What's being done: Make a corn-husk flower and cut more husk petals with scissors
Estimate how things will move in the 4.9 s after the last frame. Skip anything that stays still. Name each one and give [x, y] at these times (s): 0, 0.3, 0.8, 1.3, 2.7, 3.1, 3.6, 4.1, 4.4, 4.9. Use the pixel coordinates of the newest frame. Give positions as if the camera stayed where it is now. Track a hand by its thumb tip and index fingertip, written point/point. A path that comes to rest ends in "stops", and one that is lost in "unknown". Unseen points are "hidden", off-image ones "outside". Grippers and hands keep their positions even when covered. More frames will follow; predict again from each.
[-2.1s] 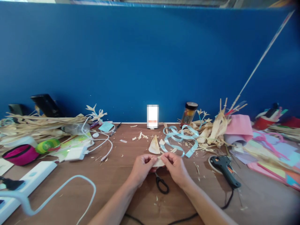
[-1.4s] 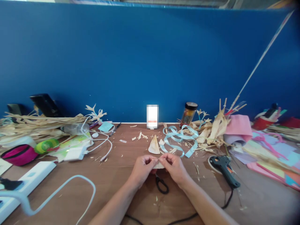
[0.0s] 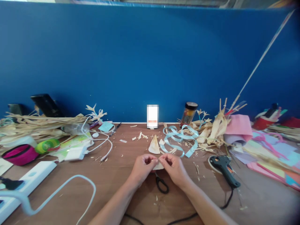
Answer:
black-handled scissors: [159, 180] [159, 180] [159, 180] [159, 180] [159, 180] [159, 180] [156, 173] [157, 174] [155, 171] [157, 165]
small rectangular corn husk piece: [158, 165] [158, 165] [159, 162] [159, 164] [158, 162] [152, 158] [144, 152] [139, 148] [133, 146] [130, 145]
left hand: [159, 160]/[158, 161] [159, 160]/[157, 163] [156, 156]/[156, 157] [159, 160]/[160, 161] [154, 155]/[155, 160] [158, 157]/[157, 157] [148, 150]/[148, 149] [142, 146]/[142, 144] [137, 144]/[136, 143] [135, 144]/[133, 145]
right hand: [161, 158]/[160, 162] [161, 159]/[160, 163] [163, 157]/[162, 161] [163, 157]/[161, 162] [164, 157]/[164, 162] [161, 158]/[162, 164] [156, 182]/[159, 167] [165, 180]/[156, 169] [165, 178]/[157, 170] [158, 165]/[155, 158]

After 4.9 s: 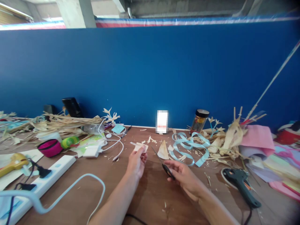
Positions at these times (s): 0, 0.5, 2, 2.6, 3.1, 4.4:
small rectangular corn husk piece: [141, 148] [147, 151] stops
left hand: [145, 147]/[143, 147] [151, 150]/[149, 151] [152, 151]/[150, 150] [152, 152]/[152, 149] stops
right hand: [167, 170]/[164, 163] [168, 171]/[164, 160] [173, 167]/[163, 172] [174, 167]/[165, 173] stops

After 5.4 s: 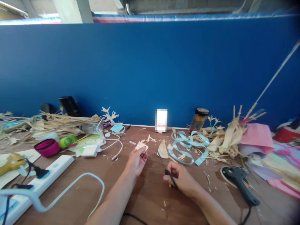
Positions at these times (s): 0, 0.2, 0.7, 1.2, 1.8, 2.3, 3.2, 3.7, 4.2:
black-handled scissors: [166, 171] [162, 171] [162, 178] [163, 184] stops
small rectangular corn husk piece: [142, 148] [139, 147] [142, 146] [162, 161] [165, 163] [167, 169] [168, 174] [173, 167] [169, 166]
narrow corn husk strip: hidden hidden hidden hidden hidden hidden hidden [158, 158] [150, 154]
left hand: [146, 147]/[144, 146] [143, 146]/[142, 145] [147, 147]/[145, 144] [165, 161]/[164, 160] [169, 165]/[170, 160] [168, 168]/[170, 165] [166, 163]/[166, 167] [157, 153]/[157, 156] [147, 150]/[147, 147]
right hand: [164, 177]/[169, 175] [166, 181]/[169, 176] [171, 193]/[166, 179] [167, 165]/[166, 166] [171, 163]/[169, 165] [171, 164]/[169, 167] [170, 164]/[169, 169] [177, 158]/[175, 162] [173, 160]/[170, 160]

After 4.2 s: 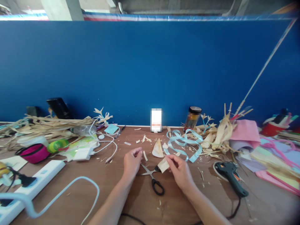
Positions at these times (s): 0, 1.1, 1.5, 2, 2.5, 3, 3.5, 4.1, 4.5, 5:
left hand: [142, 151]/[142, 147] [161, 163]/[162, 161] [160, 159]/[162, 162] [163, 162]/[162, 165] [162, 160]/[162, 165] [162, 161]/[162, 166] [163, 162]/[162, 165] [160, 158]/[161, 163] [160, 159]/[160, 164] [163, 161]/[163, 162]
right hand: [168, 159]/[165, 158] [166, 161]/[165, 161] [166, 162]/[165, 162] [167, 159]/[165, 164] [168, 158]/[167, 163] [168, 159]/[167, 165] [169, 156]/[164, 163] [168, 157]/[167, 162] [168, 158]/[167, 163] [166, 160]/[165, 164]

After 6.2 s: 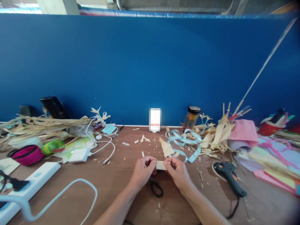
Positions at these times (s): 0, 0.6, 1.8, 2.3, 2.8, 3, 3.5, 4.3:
left hand: [157, 160]/[158, 163] [157, 159]/[158, 165] [160, 163]/[160, 165] [158, 162]/[160, 163] [159, 165]/[160, 167] [158, 164]/[161, 164] [160, 164]/[161, 164] [155, 156]/[158, 156]

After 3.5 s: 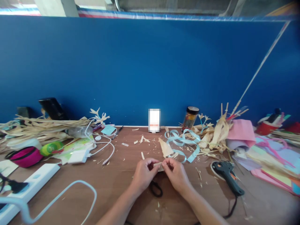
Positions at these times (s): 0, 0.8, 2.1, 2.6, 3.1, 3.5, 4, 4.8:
black-handled scissors: [154, 186] [154, 186] [154, 171] [159, 166] [161, 164] [160, 165] [157, 174] [158, 174]
small rectangular corn husk piece: [159, 166] [160, 163] [141, 151] [137, 146] [140, 148] [142, 151] stops
left hand: [159, 164]/[161, 165] [154, 157]/[158, 157] [145, 151]/[143, 150] [140, 149]/[137, 146] [142, 150]/[140, 150] stops
right hand: [164, 163]/[163, 166] [167, 160]/[166, 166] [159, 177]/[156, 175] [166, 170]/[159, 166] [159, 169]/[159, 158] [159, 169]/[158, 163] [163, 172]/[153, 177] [163, 171]/[155, 176]

